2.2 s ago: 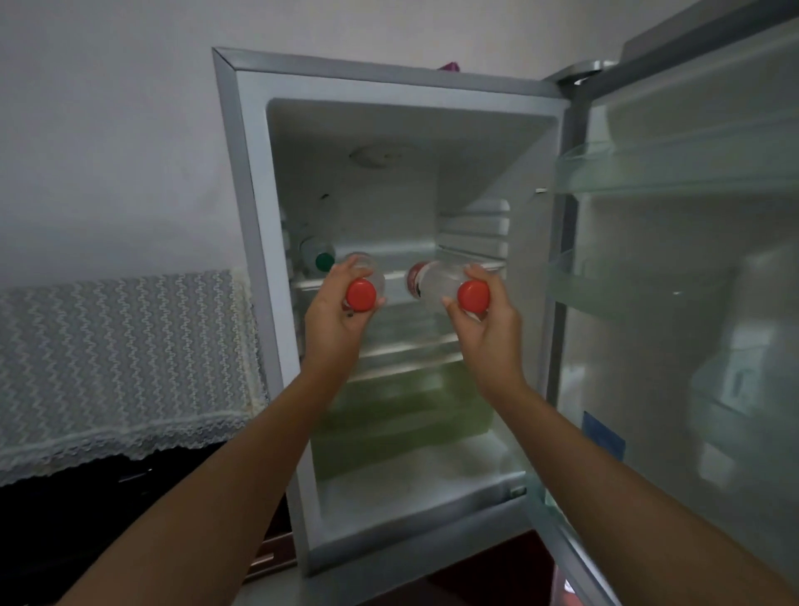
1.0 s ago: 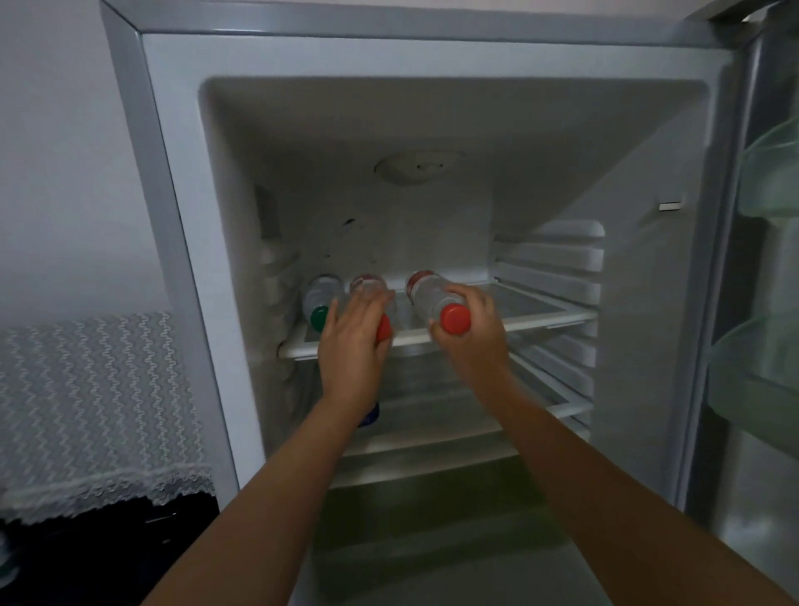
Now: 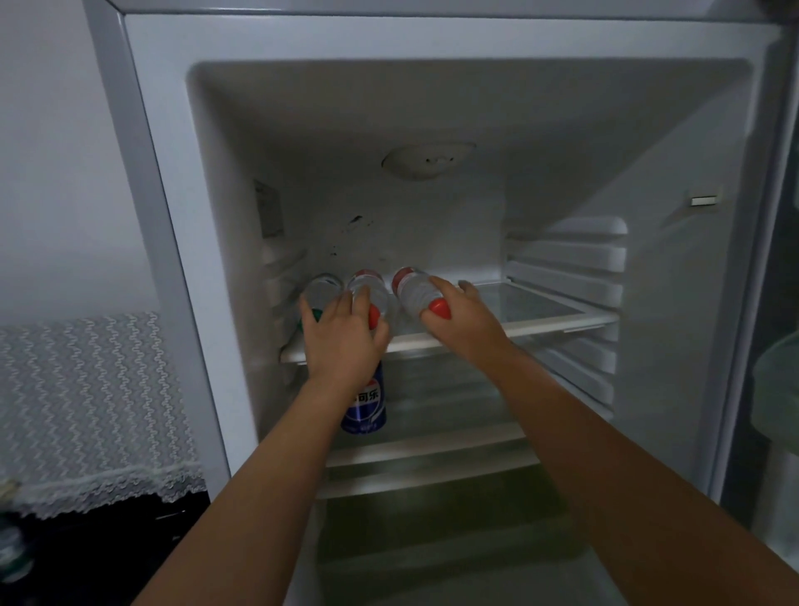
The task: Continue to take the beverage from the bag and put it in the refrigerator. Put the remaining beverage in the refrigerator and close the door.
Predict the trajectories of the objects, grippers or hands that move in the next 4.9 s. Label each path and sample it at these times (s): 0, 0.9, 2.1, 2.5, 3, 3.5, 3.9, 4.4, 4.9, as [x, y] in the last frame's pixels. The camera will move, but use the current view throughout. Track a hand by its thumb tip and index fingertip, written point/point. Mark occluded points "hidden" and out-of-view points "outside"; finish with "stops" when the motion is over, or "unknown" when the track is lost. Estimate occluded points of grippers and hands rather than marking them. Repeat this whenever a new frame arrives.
red-capped water bottle: [370, 294] [364, 298] [346, 398] [346, 398] hidden hidden hidden hidden hidden
red-capped water bottle: [418, 291] [408, 295] [410, 393] [410, 393] hidden hidden hidden hidden hidden
left hand: [381, 311]/[363, 278] [372, 320]/[354, 290] outside outside outside outside outside outside outside
right hand: [420, 309]/[433, 271] [403, 315]/[411, 283] outside/[490, 561] outside outside outside outside outside outside

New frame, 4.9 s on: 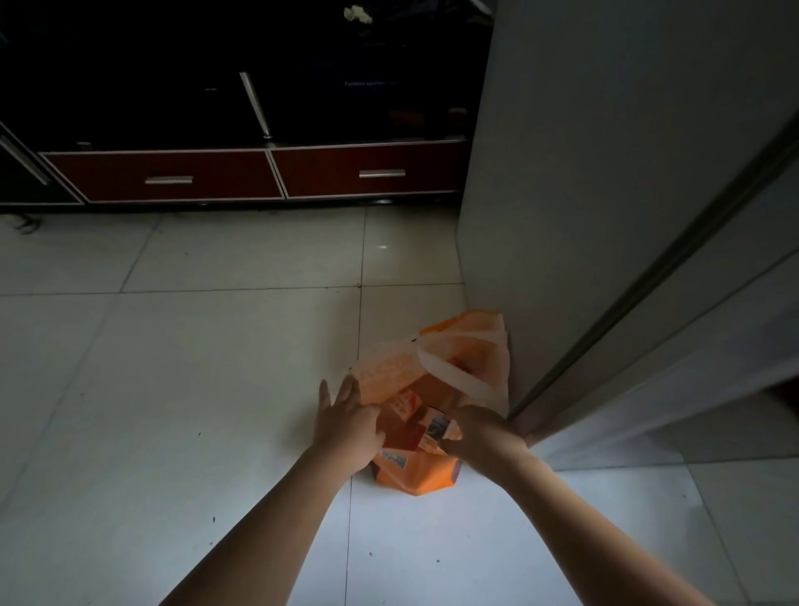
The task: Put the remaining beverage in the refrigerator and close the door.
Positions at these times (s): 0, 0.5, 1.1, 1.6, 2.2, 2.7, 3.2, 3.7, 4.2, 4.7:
white-capped clear bottle: [399, 407] [399, 407] [399, 407] [399, 407] [399, 407] [405, 409] [403, 397] [398, 394] [394, 394] [348, 330]
red-capped water bottle: [437, 424] [437, 424] [437, 424] [437, 424] [437, 424] [437, 424] [440, 410] [439, 413] [444, 405] [542, 350]
orange tote bag: [428, 400] [424, 406] [423, 417] [410, 421] [413, 426] [417, 428] [422, 428] [421, 433] [477, 573] [477, 573]
left hand: [386, 421]/[382, 409] [386, 424]/[393, 394] [376, 449]/[379, 444] [388, 469]/[381, 445] [379, 420]/[379, 396] [392, 414]/[387, 401] [405, 424]/[405, 392] [394, 406]/[384, 387] [403, 391]/[386, 392] [355, 255]/[277, 276]
right hand: [437, 438]/[441, 421] [444, 438]/[445, 414] [442, 469]/[429, 440] [413, 472]/[402, 448] [419, 471]/[413, 458] [417, 446]/[412, 440] [437, 413]/[431, 407] [411, 433]/[439, 417] [418, 430]/[452, 409] [422, 492]/[562, 338]

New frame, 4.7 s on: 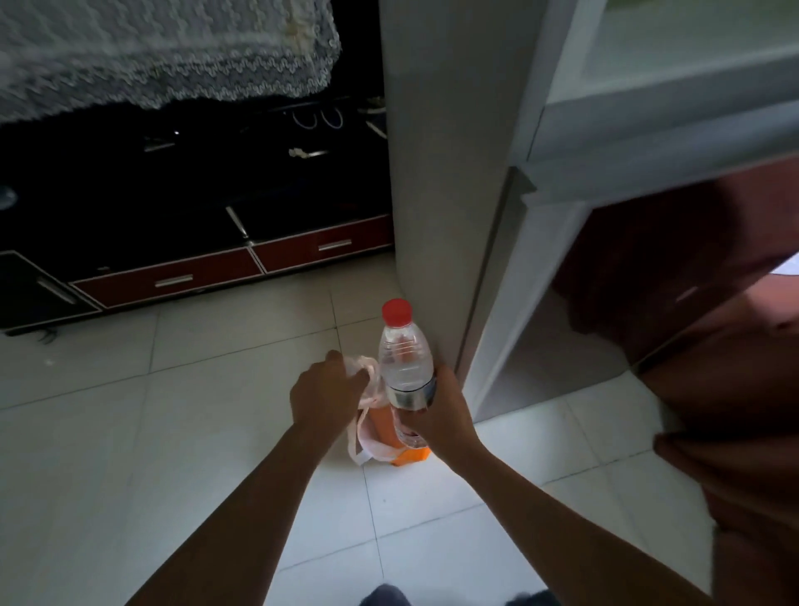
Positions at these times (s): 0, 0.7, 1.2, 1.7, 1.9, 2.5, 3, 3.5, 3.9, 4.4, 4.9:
white-capped clear bottle: [362, 377] [772, 526] hidden hidden hidden hidden hidden hidden hidden hidden hidden
left hand: [362, 360]/[339, 368] outside/[636, 348] unknown

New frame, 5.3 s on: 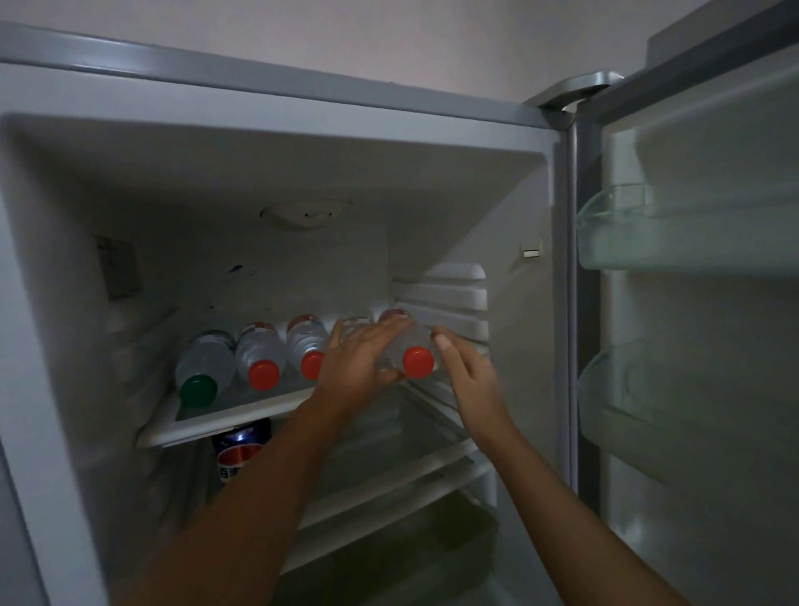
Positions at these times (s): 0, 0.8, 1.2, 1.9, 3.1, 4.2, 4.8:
red-capped water bottle: [407, 345] [396, 334] [392, 331] [391, 331] [386, 330] [412, 341] [412, 341]
left hand: [411, 365]/[409, 310] [376, 359]/[368, 322] [377, 358]/[369, 322] [321, 347]/[300, 317] [264, 379]/[255, 354] outside unknown
right hand: [432, 337]/[426, 324] [393, 345]/[402, 321] [397, 339]/[403, 314] [406, 338]/[405, 321] [401, 340]/[395, 319] outside unknown

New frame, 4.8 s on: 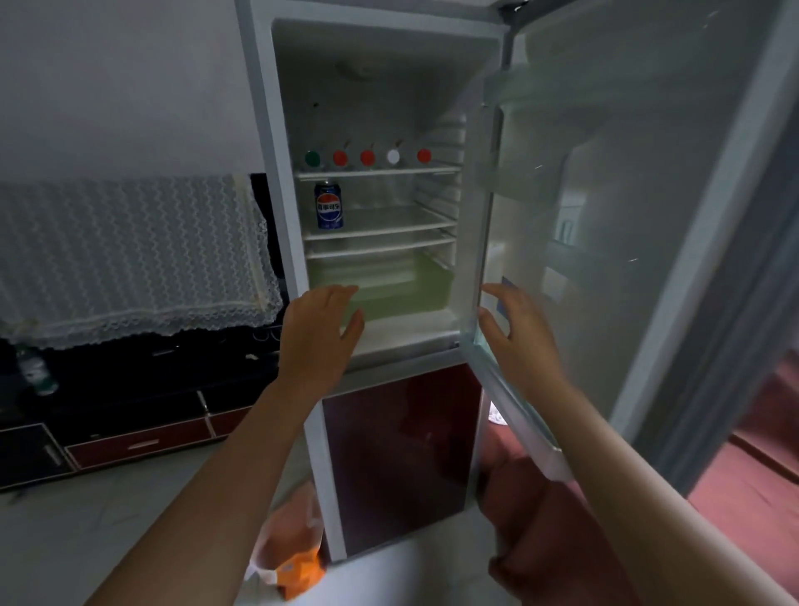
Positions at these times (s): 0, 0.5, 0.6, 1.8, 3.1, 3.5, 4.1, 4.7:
upper refrigerator door: [624, 237] [624, 237] [624, 237] [559, 220] [449, 232] [449, 216] [458, 210] [465, 201]
left hand: [360, 310]/[354, 294] [301, 363]/[302, 342] [315, 374]/[314, 348] [628, 345]/[627, 277] [548, 297]/[525, 226] [468, 305]/[437, 220] [306, 261]/[288, 209] [274, 237]/[250, 189]
right hand: [480, 309]/[480, 284] [472, 376]/[478, 344] [499, 389]/[506, 354] [783, 376]/outside [600, 364]/[593, 299] [501, 345]/[489, 276] [372, 299]/[357, 243] [338, 270]/[323, 220]

